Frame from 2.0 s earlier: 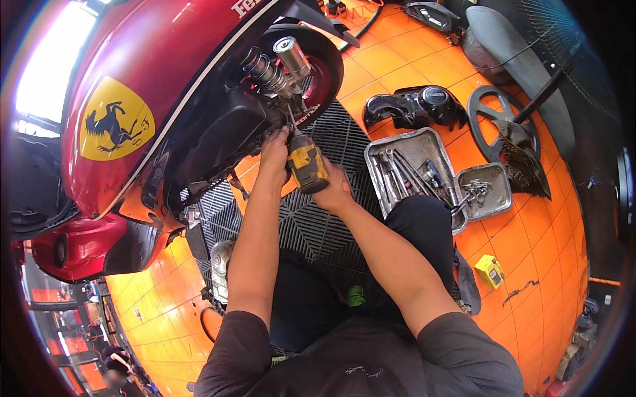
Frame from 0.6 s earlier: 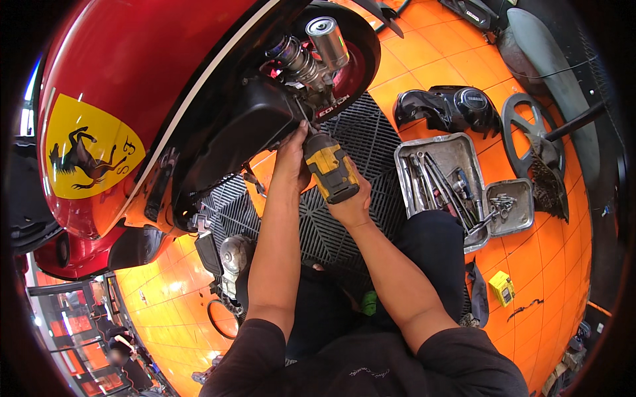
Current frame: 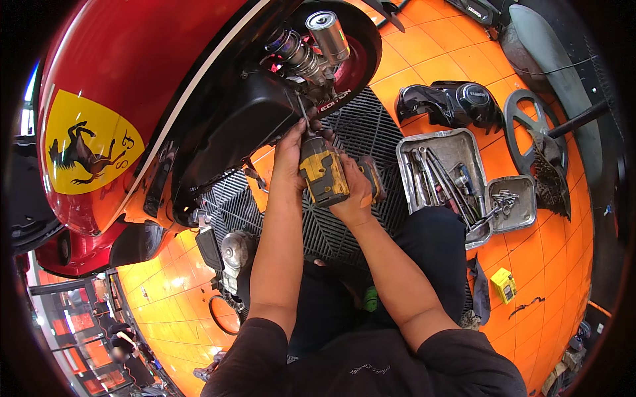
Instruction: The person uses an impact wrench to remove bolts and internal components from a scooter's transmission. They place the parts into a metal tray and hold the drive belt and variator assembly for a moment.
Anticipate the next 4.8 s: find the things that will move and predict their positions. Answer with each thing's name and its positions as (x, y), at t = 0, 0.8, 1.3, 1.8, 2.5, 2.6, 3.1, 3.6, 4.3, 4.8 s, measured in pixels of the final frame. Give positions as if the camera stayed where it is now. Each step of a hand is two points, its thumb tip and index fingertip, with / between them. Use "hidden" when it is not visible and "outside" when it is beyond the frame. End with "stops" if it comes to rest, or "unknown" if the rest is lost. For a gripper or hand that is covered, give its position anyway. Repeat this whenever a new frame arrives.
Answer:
yellow and black cordless impact wrench: (324, 173) (383, 170) (407, 139) (389, 146) (415, 175) (415, 178) (421, 163) (490, 185) (458, 157) (393, 170)
left hand: (301, 119)/(316, 117) (281, 92)/(295, 86) (277, 118)/(286, 116) (244, 78)/(221, 75) (401, 198)/(405, 199) (413, 194)/(416, 194) (408, 199)/(411, 198) (461, 194)/(458, 197) (310, 214)/(312, 208) (235, 205)/(222, 185)
right hand: (322, 182)/(338, 152) (373, 180)/(397, 147) (387, 157)/(409, 131) (379, 159)/(400, 130) (402, 195)/(445, 146) (401, 202)/(442, 150) (410, 187)/(444, 144) (476, 205)/(509, 169) (434, 173)/(449, 156) (364, 195)/(387, 167)

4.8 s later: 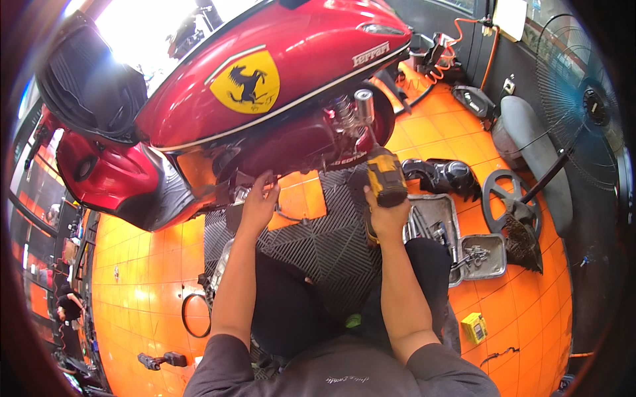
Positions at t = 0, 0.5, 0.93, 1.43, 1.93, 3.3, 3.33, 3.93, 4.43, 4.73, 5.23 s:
yellow and black cordless impact wrench: (385, 179) (285, 185) (279, 176) (290, 177) (283, 176) (268, 179) (269, 179) (290, 178) (353, 173) (397, 176) (414, 173)
left hand: (278, 186)/(271, 174) (281, 141)/(270, 120) unknown
right hand: (367, 189)/(382, 179) (278, 200)/(302, 174) (273, 187)/(297, 163) (282, 185)/(290, 169) (277, 187)/(294, 166) (268, 191)/(287, 165) (267, 191)/(287, 165) (284, 193)/(307, 163) (345, 183)/(372, 163) (385, 183)/(411, 166) (400, 181)/(433, 168)

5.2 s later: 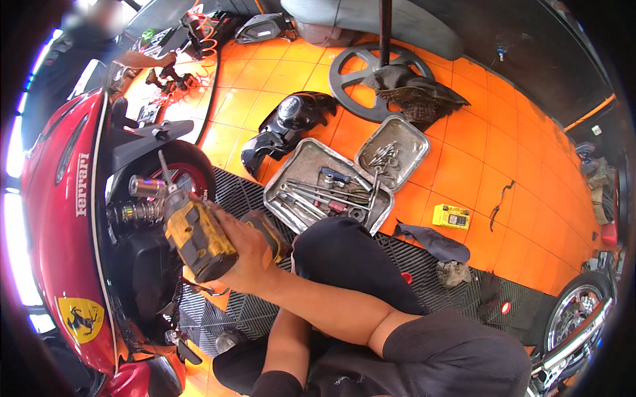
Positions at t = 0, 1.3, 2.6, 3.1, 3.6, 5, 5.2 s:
yellow and black cordless impact wrench: (200, 238) (207, 291) (172, 346) (173, 345) (170, 343) (199, 309) (207, 292)
left hand: (282, 252)/(287, 249) (167, 304)/(161, 309) (143, 327)/(145, 317) (138, 322)/(139, 311) (143, 323)/(144, 313) (158, 299)/(156, 284) (157, 284)/(156, 275)
right hand: (199, 260)/(211, 205) (215, 313)/(207, 293) (184, 351)/(169, 326) (180, 347)/(168, 324) (179, 344)/(163, 319) (208, 319)/(190, 292) (214, 303)/(200, 276)

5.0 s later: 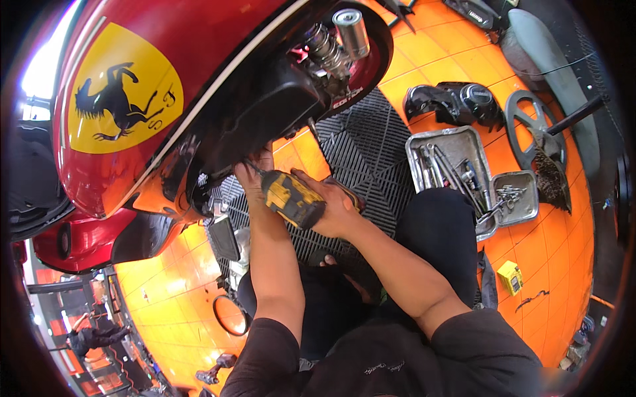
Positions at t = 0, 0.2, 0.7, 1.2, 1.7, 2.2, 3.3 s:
yellow and black cordless impact wrench: (292, 198) (320, 187) (293, 183) (274, 188) (272, 190) (266, 193) (269, 233)
left hand: (232, 151)/(242, 133) (241, 134)/(246, 124) (241, 136)/(245, 134) (226, 120)/(233, 119) (232, 135)/(239, 133) (233, 141)/(242, 139) (217, 167)/(225, 157)
right hand: (296, 216)/(297, 173) (320, 204)/(325, 165) (293, 200)/(305, 157) (279, 203)/(288, 160) (276, 206)/(284, 167) (277, 206)/(283, 168) (277, 246)/(274, 198)

